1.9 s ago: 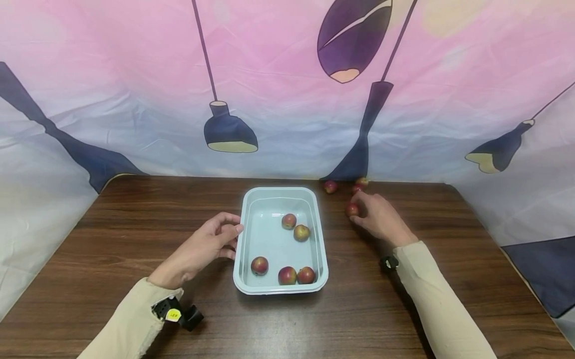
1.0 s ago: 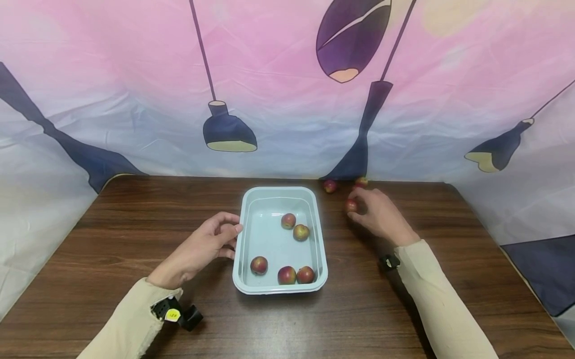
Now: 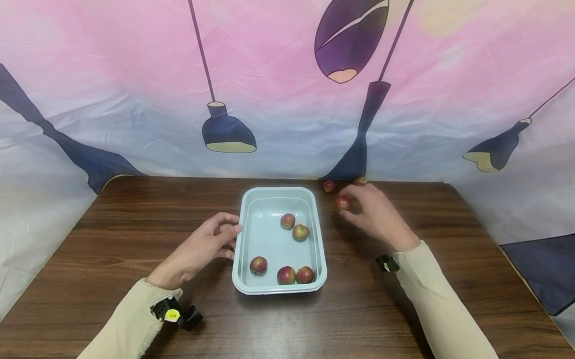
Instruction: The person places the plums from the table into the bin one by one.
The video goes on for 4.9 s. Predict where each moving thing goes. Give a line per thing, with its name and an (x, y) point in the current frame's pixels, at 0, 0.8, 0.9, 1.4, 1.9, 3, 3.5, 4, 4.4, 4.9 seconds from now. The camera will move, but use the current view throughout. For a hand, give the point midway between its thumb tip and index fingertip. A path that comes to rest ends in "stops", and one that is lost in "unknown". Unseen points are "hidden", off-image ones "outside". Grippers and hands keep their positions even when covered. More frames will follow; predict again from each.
red plum: (343, 203) (336, 203) (334, 204) (329, 208) (323, 211) (273, 265) stops
right hand: (334, 206) (326, 205) (324, 206) (319, 211) (313, 216) (305, 223) (314, 212) (322, 199) (323, 193) (325, 187)

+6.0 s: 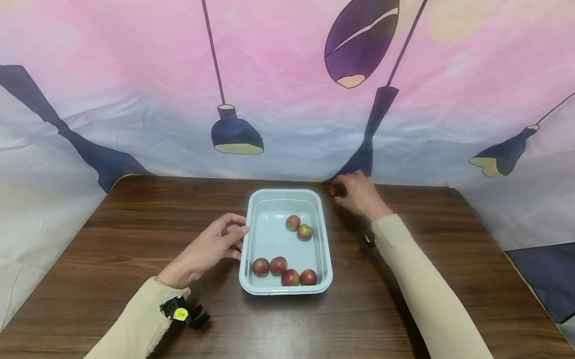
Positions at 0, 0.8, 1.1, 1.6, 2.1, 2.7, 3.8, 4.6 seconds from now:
dark red plum: (334, 188) (333, 188) (333, 187) (334, 187) (340, 192) (340, 195) (337, 201) (335, 209)
right hand: (328, 192) (326, 190) (326, 190) (326, 189) (330, 193) (330, 196) (327, 203) (325, 211)

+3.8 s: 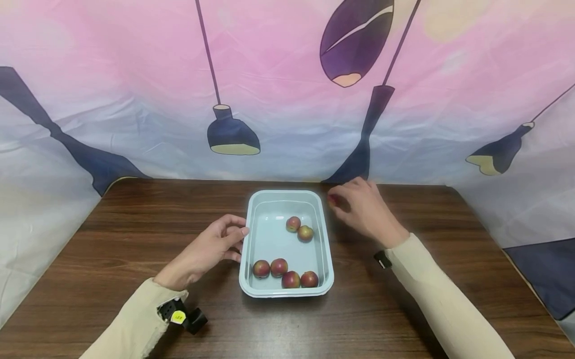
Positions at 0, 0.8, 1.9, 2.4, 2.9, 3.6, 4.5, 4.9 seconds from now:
dark red plum: (334, 200) (332, 208) (317, 228) (296, 263) stops
right hand: (324, 203) (322, 211) (308, 233) (307, 236) (310, 232) (326, 220) (343, 205) (348, 202)

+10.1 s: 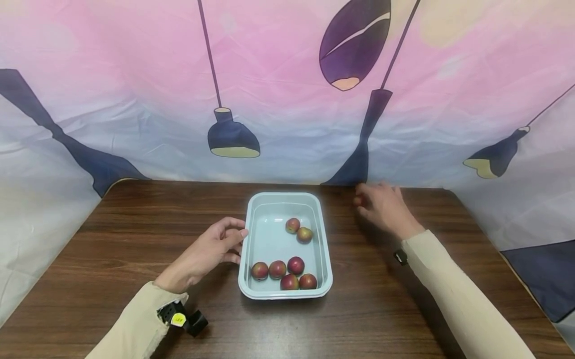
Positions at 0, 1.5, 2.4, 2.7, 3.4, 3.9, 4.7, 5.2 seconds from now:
red plum: (358, 201) (350, 204) (341, 211) (337, 214) (322, 224) (306, 255) stops
right hand: (352, 203) (342, 209) (332, 216) (329, 220) (314, 229) (305, 234) (316, 218) (327, 207)

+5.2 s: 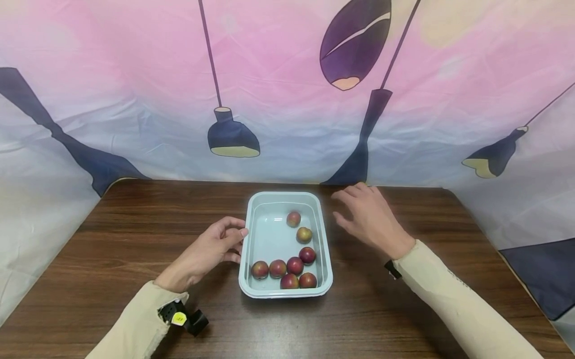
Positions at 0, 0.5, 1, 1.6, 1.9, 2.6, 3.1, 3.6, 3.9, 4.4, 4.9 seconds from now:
right hand: (327, 206) (336, 197) (348, 192) (360, 189) (360, 189) (356, 188) (355, 189) (354, 192) stops

